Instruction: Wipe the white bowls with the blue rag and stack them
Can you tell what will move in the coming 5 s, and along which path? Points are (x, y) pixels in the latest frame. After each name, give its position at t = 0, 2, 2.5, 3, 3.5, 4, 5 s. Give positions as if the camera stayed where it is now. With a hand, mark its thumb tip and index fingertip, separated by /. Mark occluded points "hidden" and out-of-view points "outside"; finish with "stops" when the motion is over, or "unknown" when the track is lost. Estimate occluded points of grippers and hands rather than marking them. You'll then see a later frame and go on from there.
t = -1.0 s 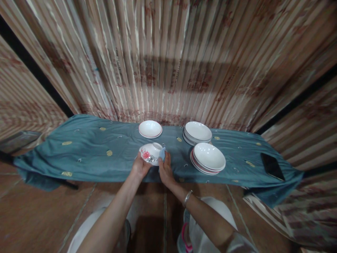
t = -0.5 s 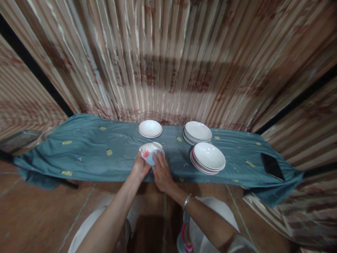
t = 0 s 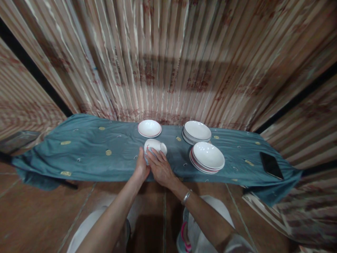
white bowl with red flower pattern: (155, 149) (161, 154) (160, 153) (155, 152) (151, 150) (154, 149) (156, 150)
light blue rag: (151, 151) (165, 140) (170, 147) (169, 153) (163, 161) (166, 160) (157, 148)
left hand: (142, 149)/(152, 146) (152, 150)/(156, 153) (149, 149)/(154, 151) (143, 150)/(150, 146) (139, 148)/(145, 143) (144, 149)/(149, 146) (151, 147)/(156, 150)
right hand: (151, 165)/(143, 156) (169, 142)/(164, 139) (170, 144)/(169, 148) (168, 145)/(168, 152) (162, 152)/(160, 158) (165, 154)/(166, 155) (159, 154)/(158, 145)

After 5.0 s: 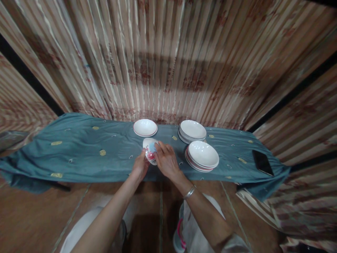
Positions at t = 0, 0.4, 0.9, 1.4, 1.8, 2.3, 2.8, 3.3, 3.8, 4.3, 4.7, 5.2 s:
light blue rag: (153, 148) (157, 144) (167, 152) (161, 159) (159, 153) (153, 151) (159, 145) (158, 148) (161, 147) (157, 145) (153, 141) (162, 149)
left hand: (146, 147)/(151, 149) (150, 148)/(153, 150) (150, 150)/(153, 151) (144, 149)/(149, 149) (141, 150)/(148, 148) (142, 149)/(147, 148) (147, 150)/(148, 147) (144, 151)/(144, 150) (146, 151)/(147, 150) (147, 151)/(149, 149) (151, 156)/(153, 152) (145, 155)/(147, 153)
right hand: (154, 154)/(153, 144) (159, 148)/(158, 140) (169, 144)/(165, 150) (164, 147)/(159, 149) (156, 157)/(162, 149) (158, 159)/(152, 149) (162, 149)/(157, 145) (162, 158)/(154, 153) (165, 154)/(159, 147) (161, 153)/(153, 148) (158, 145)/(153, 139) (163, 142)/(160, 147)

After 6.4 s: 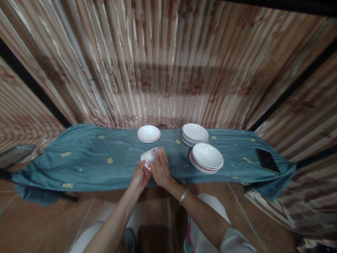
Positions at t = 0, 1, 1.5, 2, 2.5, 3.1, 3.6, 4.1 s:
white bowl with red flower pattern: (149, 157) (152, 156) (155, 155) (155, 161) (157, 153) (199, 146) (209, 151) (209, 151)
light blue rag: (154, 153) (157, 158) (166, 159) (168, 163) (177, 159) (223, 146) (230, 151) (226, 151)
left hand: (146, 161)/(144, 160) (145, 158)/(148, 154) (147, 155)/(150, 150) (150, 151)/(153, 151) (145, 154)/(138, 143) (198, 165)/(185, 146) (208, 163)/(198, 149) (208, 164)/(195, 148)
right hand: (152, 163)/(153, 151) (158, 169)/(158, 155) (166, 164)/(166, 154) (166, 160)/(166, 160) (173, 151)/(173, 158) (216, 143)/(217, 151) (224, 148)/(225, 155) (223, 149)/(223, 153)

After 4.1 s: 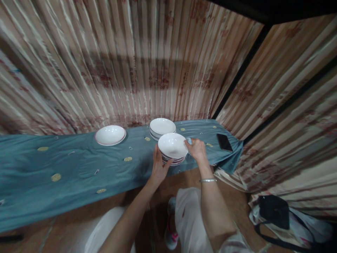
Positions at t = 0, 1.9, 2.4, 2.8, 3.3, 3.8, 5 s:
light blue rag: (189, 142) (131, 156) (115, 151) (114, 149) (113, 148) (112, 165) (116, 166)
white bowl: (111, 135) (111, 135) (111, 135) (110, 137) (108, 137) (105, 150) (115, 162)
left hand: (172, 159)/(160, 144) (131, 158)/(128, 152) (114, 158)/(112, 158) (110, 161)/(109, 159) (106, 154)/(106, 153) (104, 158)/(106, 159) (102, 168)/(106, 162)
right hand: (186, 141)/(187, 145) (132, 154)/(130, 151) (118, 152)/(116, 142) (117, 149)/(115, 148) (118, 146)/(114, 146) (119, 164)/(112, 164) (119, 172)/(112, 172)

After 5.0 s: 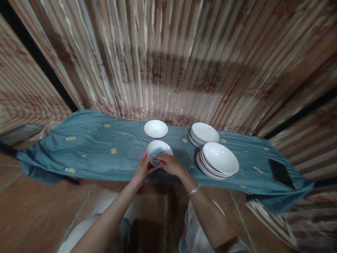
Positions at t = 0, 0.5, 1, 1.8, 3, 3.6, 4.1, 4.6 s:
light blue rag: (157, 155) (153, 145) (166, 140) (160, 163) (168, 157) (159, 162) (158, 151) (159, 148)
left hand: (150, 154)/(151, 149) (152, 154)/(151, 148) (154, 156)/(152, 149) (158, 158)/(153, 149) (159, 158)/(153, 149) (158, 157)/(153, 149) (157, 156)/(153, 148) (159, 158)/(154, 149)
right hand: (159, 162)/(153, 160) (153, 154)/(147, 147) (164, 151)/(160, 144) (161, 163)/(154, 162) (165, 162)/(164, 164) (158, 161)/(152, 160) (158, 155)/(154, 146) (161, 152)/(157, 142)

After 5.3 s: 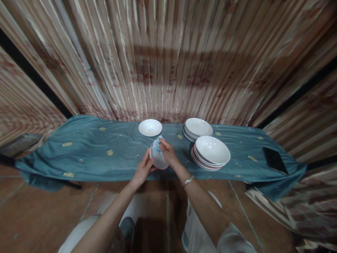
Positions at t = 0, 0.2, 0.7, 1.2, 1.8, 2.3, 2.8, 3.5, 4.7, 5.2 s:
light blue rag: (157, 146) (155, 148) (154, 157) (161, 166) (166, 154) (167, 143) (158, 142) (154, 149) (169, 148) (162, 161)
right hand: (158, 145)/(156, 139) (155, 147)/(152, 142) (153, 156)/(150, 154) (157, 167)/(156, 168) (169, 160)/(165, 162) (168, 146)/(165, 146) (159, 145)/(155, 145) (157, 151)/(152, 152) (172, 152)/(169, 153) (163, 162)/(159, 164)

